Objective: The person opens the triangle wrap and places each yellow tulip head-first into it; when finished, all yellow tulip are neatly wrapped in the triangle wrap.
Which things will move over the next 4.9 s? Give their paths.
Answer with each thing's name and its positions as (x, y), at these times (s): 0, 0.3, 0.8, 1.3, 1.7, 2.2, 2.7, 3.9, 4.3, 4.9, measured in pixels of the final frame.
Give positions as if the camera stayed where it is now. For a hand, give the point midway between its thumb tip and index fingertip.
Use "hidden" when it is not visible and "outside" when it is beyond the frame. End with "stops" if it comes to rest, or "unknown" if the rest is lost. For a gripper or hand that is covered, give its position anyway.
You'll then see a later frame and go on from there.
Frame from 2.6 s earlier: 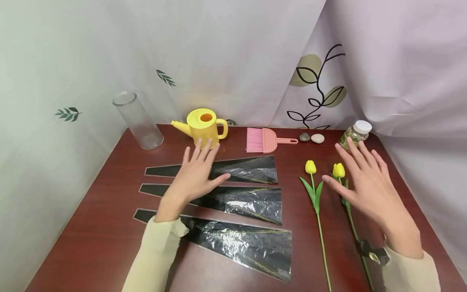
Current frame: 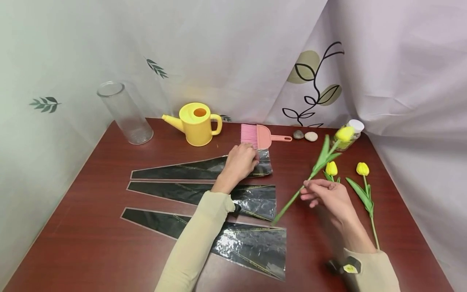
yellow tulip: (312, 175) (337, 165) (321, 158) (270, 164) (263, 166) (264, 166) (256, 167) (240, 168) (232, 167) (219, 167)
right hand: (304, 184) (324, 164) (310, 157) (265, 164) (278, 162) (298, 167) (290, 170) (291, 170) (281, 168) (271, 167)

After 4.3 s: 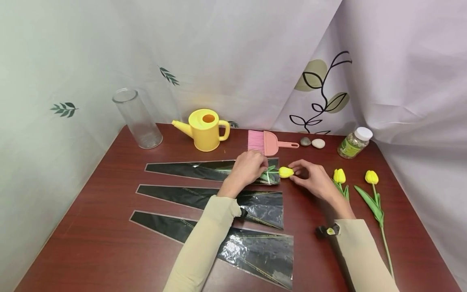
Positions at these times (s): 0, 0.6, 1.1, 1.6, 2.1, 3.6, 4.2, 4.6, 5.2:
yellow tulip: (239, 172) (227, 171) stops
yellow tulip: (349, 213) (349, 213) (349, 213) (351, 219) (350, 216) (366, 205) (340, 202) (299, 200) (284, 205)
left hand: (265, 169) (264, 167) (274, 173) (271, 208) (268, 203) (273, 202) (273, 200) (273, 199) (270, 202)
right hand: (289, 174) (278, 172) (349, 203) (353, 222) (352, 220) (361, 207) (332, 205) (295, 205) (291, 213)

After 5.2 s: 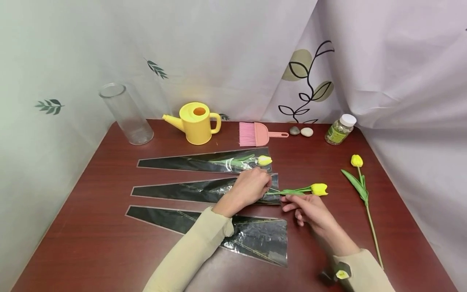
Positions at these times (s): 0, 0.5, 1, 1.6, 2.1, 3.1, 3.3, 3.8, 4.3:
yellow tulip: (276, 192) (276, 192) (275, 192) (275, 193) (255, 190) (250, 191) (248, 191) (235, 191) (226, 193)
right hand: (283, 199) (310, 191) (306, 194) (305, 193) (283, 192) (299, 193) (299, 193) (285, 194) (278, 195)

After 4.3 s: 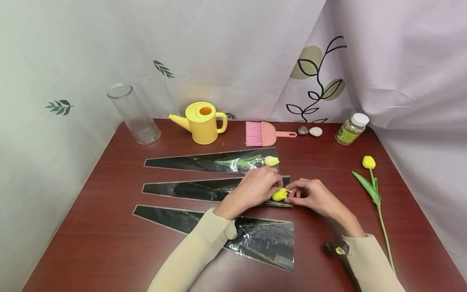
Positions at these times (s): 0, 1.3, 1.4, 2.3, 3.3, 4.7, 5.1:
yellow tulip: (379, 208) (379, 208) (382, 211) (381, 210) (381, 209) (379, 216) (353, 226)
black triangular plastic wrap: (223, 231) (225, 232) (225, 232) (223, 232) (226, 227) (225, 222) (226, 222)
left hand: (277, 190) (275, 232) (276, 237) (278, 246) (281, 233) (280, 225) (282, 224)
right hand: (285, 198) (387, 215) (387, 215) (385, 216) (385, 214) (375, 221) (348, 229)

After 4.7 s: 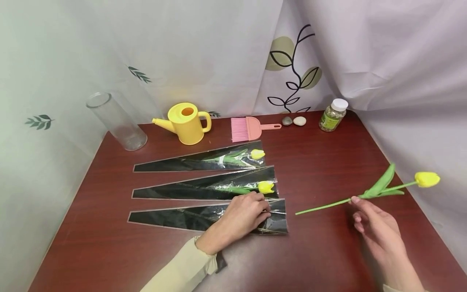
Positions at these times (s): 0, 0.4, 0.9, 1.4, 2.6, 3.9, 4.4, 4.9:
yellow tulip: (360, 198) (336, 210) (310, 210) (285, 210) (282, 209) (251, 219) stops
right hand: (355, 203) (331, 213) (304, 214) (284, 217) (322, 207) (284, 222) (285, 221) (312, 221)

